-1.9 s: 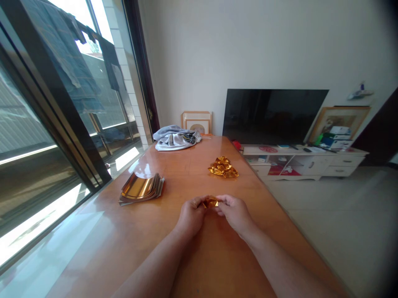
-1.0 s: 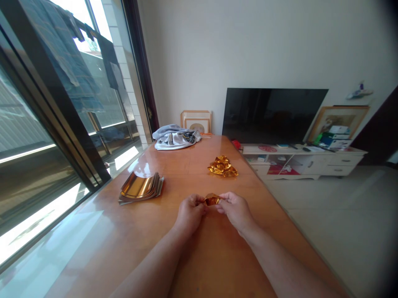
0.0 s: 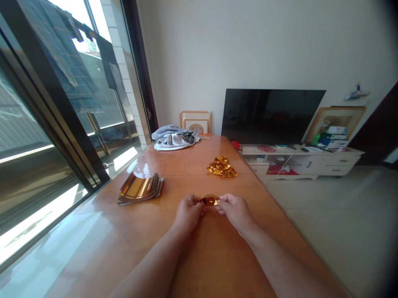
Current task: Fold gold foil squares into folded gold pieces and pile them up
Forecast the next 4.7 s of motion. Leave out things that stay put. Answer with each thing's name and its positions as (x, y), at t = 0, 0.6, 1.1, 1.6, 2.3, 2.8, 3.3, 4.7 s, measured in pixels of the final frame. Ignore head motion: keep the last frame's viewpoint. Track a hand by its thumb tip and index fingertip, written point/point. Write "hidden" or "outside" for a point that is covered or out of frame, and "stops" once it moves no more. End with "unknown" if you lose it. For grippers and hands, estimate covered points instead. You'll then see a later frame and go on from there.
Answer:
folded gold foil piece: (210, 201) (209, 201) (211, 192) (208, 192) (202, 191) (211, 173) (217, 165) hidden
left hand: (204, 204)/(203, 202) (204, 201)/(203, 200) (190, 186)/(196, 193) (195, 189)/(203, 196) (195, 190)/(200, 195) (186, 189)/(188, 192) (186, 190)/(187, 193) (152, 180)/(151, 180)

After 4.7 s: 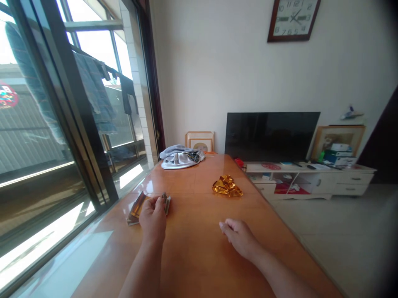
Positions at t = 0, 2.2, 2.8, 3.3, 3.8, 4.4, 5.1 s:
gold foil square with white back: (147, 204) (148, 201) (170, 192) (211, 217) (214, 219) (217, 215) (217, 215)
left hand: (163, 198)/(162, 198) (156, 204)/(156, 205) (177, 201)/(174, 203) (216, 236)/(218, 237) (218, 229)/(218, 232) (216, 223)/(216, 218) (211, 214)/(202, 206)
right hand: (221, 224)/(228, 235) (220, 236)/(225, 243) (221, 229)/(227, 239) (234, 214)/(231, 209) (233, 214)/(233, 210) (229, 225)/(226, 228) (226, 222)/(223, 216)

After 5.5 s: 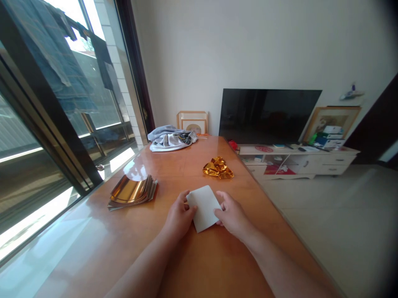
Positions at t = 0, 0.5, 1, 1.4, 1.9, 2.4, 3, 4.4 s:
left hand: (196, 205)/(190, 192) (204, 226)/(205, 219) (203, 227)/(204, 227) (203, 226)/(201, 229) (203, 222)/(200, 229) (199, 222)/(196, 227) (199, 222)/(192, 228) (200, 222)/(217, 224)
right hand: (215, 211)/(216, 194) (218, 210)/(218, 201) (225, 217)/(222, 215) (224, 228)/(221, 226) (223, 223)/(222, 226) (225, 223)/(226, 225) (223, 222)/(225, 223) (226, 223)/(233, 217)

